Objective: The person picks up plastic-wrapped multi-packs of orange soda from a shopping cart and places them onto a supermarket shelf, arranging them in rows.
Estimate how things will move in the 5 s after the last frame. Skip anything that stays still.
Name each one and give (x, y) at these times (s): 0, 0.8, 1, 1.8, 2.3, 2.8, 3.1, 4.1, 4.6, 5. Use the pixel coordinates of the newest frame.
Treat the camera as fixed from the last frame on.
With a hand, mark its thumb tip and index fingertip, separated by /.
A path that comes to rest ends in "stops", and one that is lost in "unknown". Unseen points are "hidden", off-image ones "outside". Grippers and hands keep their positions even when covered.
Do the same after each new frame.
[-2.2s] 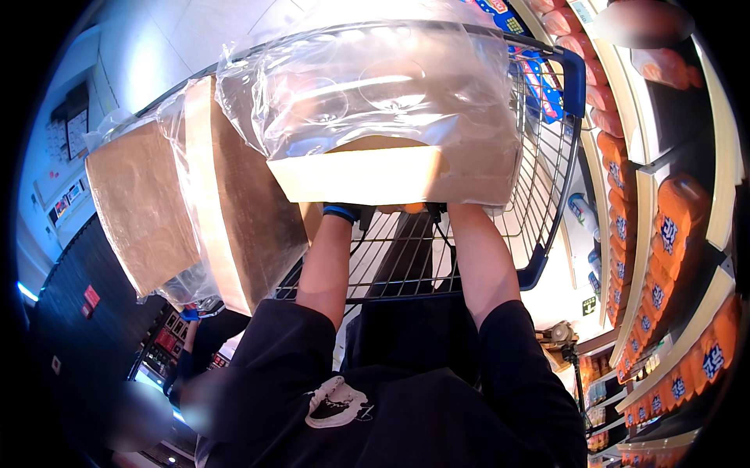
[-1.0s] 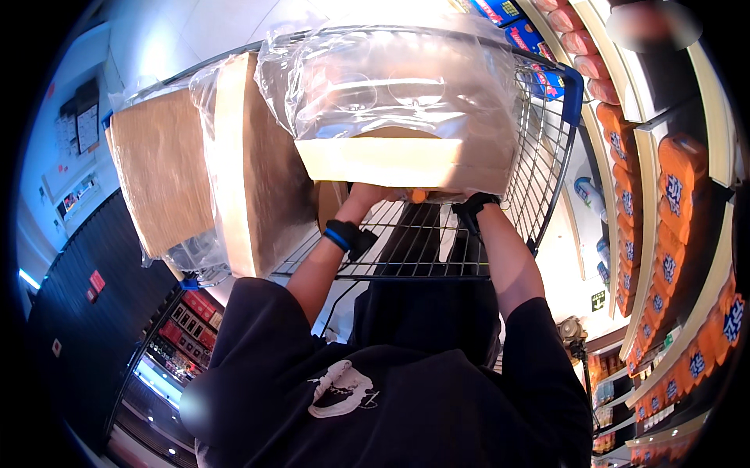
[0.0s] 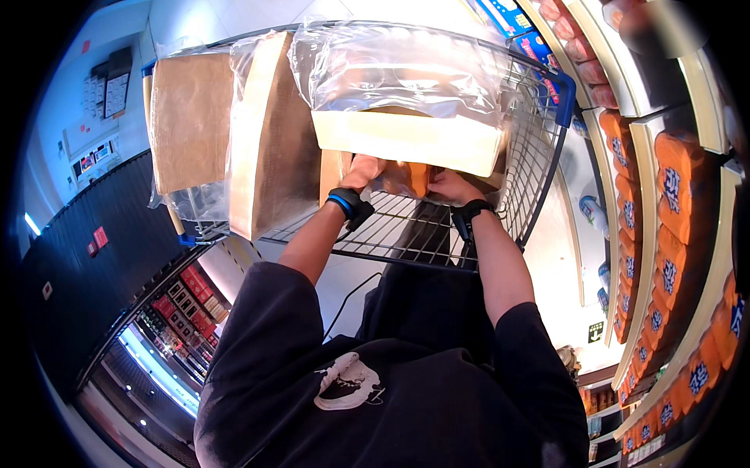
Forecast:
cardboard tray with torn clear plastic wrap: (451, 183) (465, 184) (466, 181) (478, 160) (486, 173) (484, 154) (485, 164) stops
left hand: (387, 154)/(389, 144) (412, 171)/(409, 161) (410, 172)/(408, 166) (423, 176)/(414, 162) (433, 151)/(425, 129) (426, 145)/(425, 138) (431, 152)/(434, 151) (418, 147)/(425, 149) (410, 147)/(413, 146) (406, 148)/(416, 147)
right hand: (426, 183)/(428, 179) (455, 208)/(461, 204) (446, 209)/(454, 206) (435, 222)/(446, 224) (454, 229)/(464, 232) (443, 198)/(454, 203) (419, 169)/(428, 164) (407, 153)/(408, 149) (403, 155)/(404, 153) (406, 167)/(406, 167)

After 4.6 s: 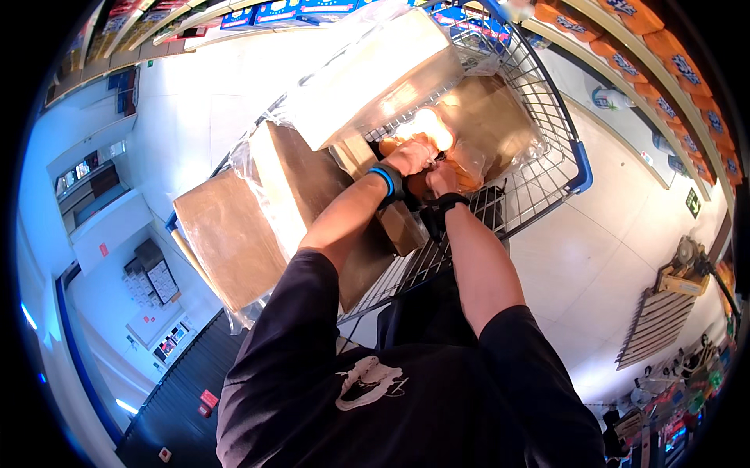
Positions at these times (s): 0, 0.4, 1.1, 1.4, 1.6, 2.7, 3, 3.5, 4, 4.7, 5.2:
left hand: (426, 164)/(428, 161) (422, 165)/(429, 159) (444, 157)/(433, 162) (441, 153)/(433, 157) (439, 146)/(433, 152) (439, 179)/(431, 172) (444, 162)/(435, 156) (433, 145)/(407, 125) (421, 141)/(414, 122) (432, 119)/(411, 119) (413, 126)/(409, 127)
right hand: (426, 175)/(426, 173) (436, 182)/(437, 182) (432, 176)/(434, 176) (435, 171)/(439, 174) (436, 185)/(436, 186) (452, 165)/(460, 140) (445, 149)/(459, 127) (438, 144)/(440, 130) (433, 134)/(430, 117) (435, 144)/(433, 125) (426, 139)/(443, 112)

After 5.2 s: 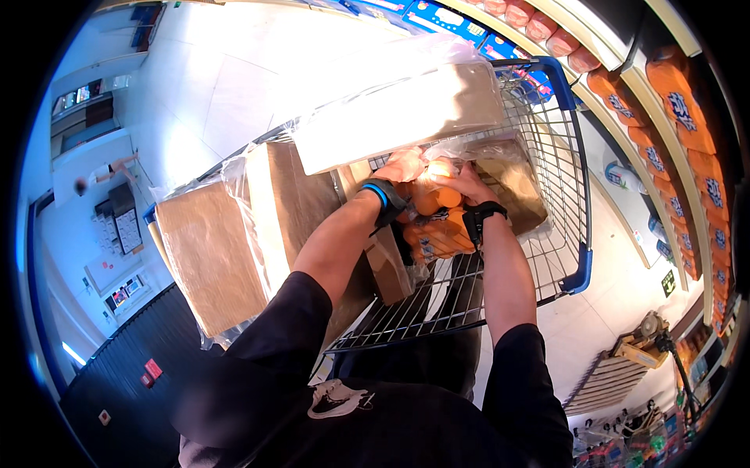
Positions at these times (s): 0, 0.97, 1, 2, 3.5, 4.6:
left hand: (425, 162)/(420, 160) (426, 223)/(434, 213) (425, 223)/(433, 214) (426, 213)/(429, 205) (419, 228)/(429, 219) (413, 230)/(419, 226)
right hand: (435, 179)/(458, 153) (440, 223)/(442, 208) (439, 226)/(440, 209) (430, 234)/(434, 234) (415, 236)/(412, 228) (429, 219)/(434, 220)

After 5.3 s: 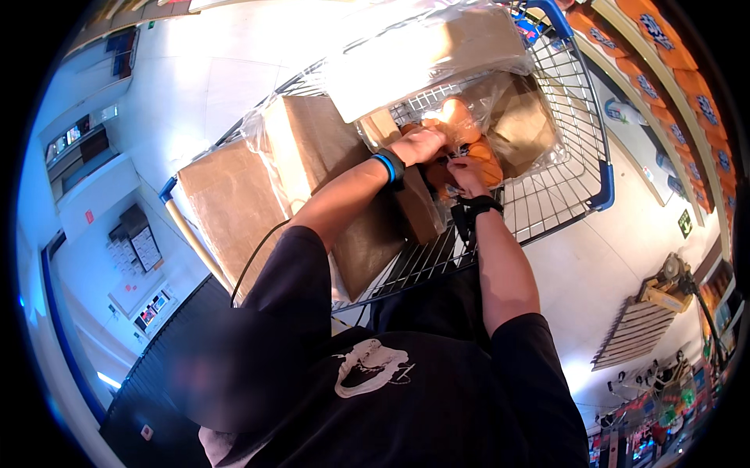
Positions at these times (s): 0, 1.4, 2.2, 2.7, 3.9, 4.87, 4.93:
left hand: (443, 157)/(445, 151) (451, 160)/(445, 150) (445, 139)/(444, 132) (435, 146)/(437, 141) (446, 169)/(447, 160) (435, 151)/(431, 141) (433, 146)/(429, 139)
right hand: (445, 163)/(448, 163) (447, 169)/(450, 167) (442, 186)/(446, 183) (447, 172)/(445, 165) (451, 192)/(470, 187) (438, 163)/(439, 164) (433, 164)/(435, 164)

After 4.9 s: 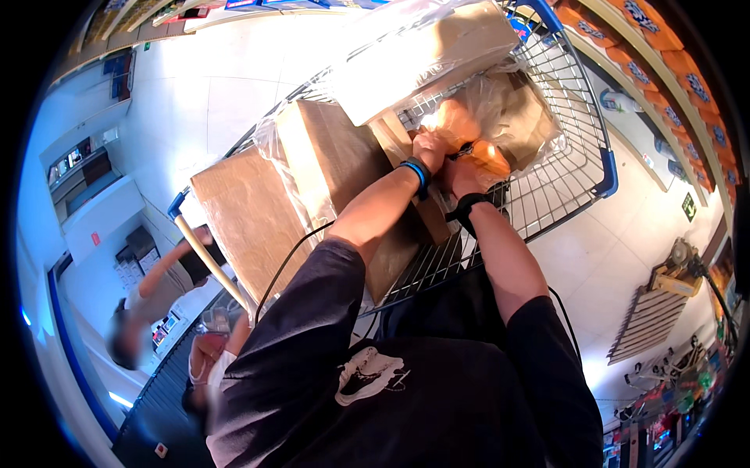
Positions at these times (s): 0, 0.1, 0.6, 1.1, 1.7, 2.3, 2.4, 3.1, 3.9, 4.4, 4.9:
orange soda multi-pack: (480, 163) (480, 163) (480, 163) (480, 163) (480, 163) (478, 166) (478, 167) (480, 165) (480, 178) stops
left hand: (440, 155)/(435, 145) (437, 151)/(433, 144) (433, 145)/(435, 138) (431, 147)/(431, 139) (472, 186)/(460, 173) (468, 166)/(435, 168) (468, 167)/(433, 166) (478, 173)/(453, 165) (507, 165)/(497, 156) (497, 158)/(497, 144) (500, 160)/(495, 159)
right hand: (443, 167)/(445, 168) (439, 168)/(441, 168) (439, 181)/(437, 180) (444, 192)/(441, 183) (497, 156)/(501, 157) (481, 132)/(485, 136) (483, 136)/(485, 142) (478, 162)/(484, 147) (518, 145)/(516, 134) (518, 146)/(515, 126) (518, 147)/(513, 128)

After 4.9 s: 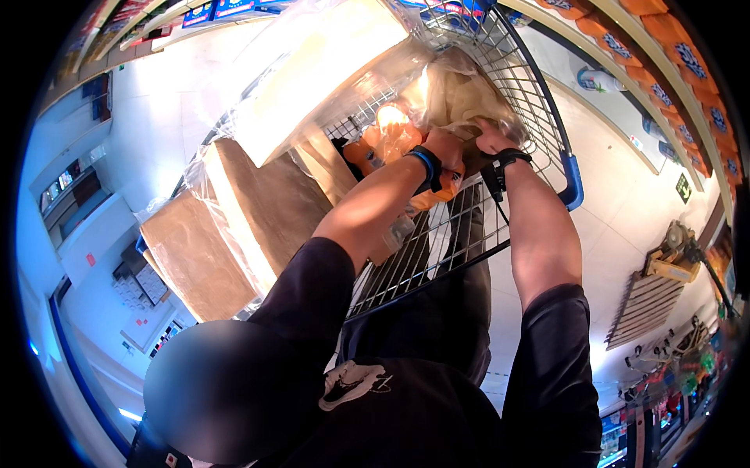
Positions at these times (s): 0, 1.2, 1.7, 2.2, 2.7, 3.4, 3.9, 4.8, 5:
orange soda multi-pack: (436, 187) (426, 175) (435, 172) (453, 143) (502, 244) (715, 267) hidden hidden hidden
left hand: (456, 161)/(451, 159) (393, 164)/(407, 162) (399, 168)/(409, 165) (417, 153)/(431, 150) (407, 162)/(482, 168) (729, 297)/(729, 212) unknown
right hand: (478, 142)/(474, 121) (425, 197)/(429, 138) (424, 190)/(431, 140) (453, 185)/(462, 119) (566, 330)/(628, 238) unknown

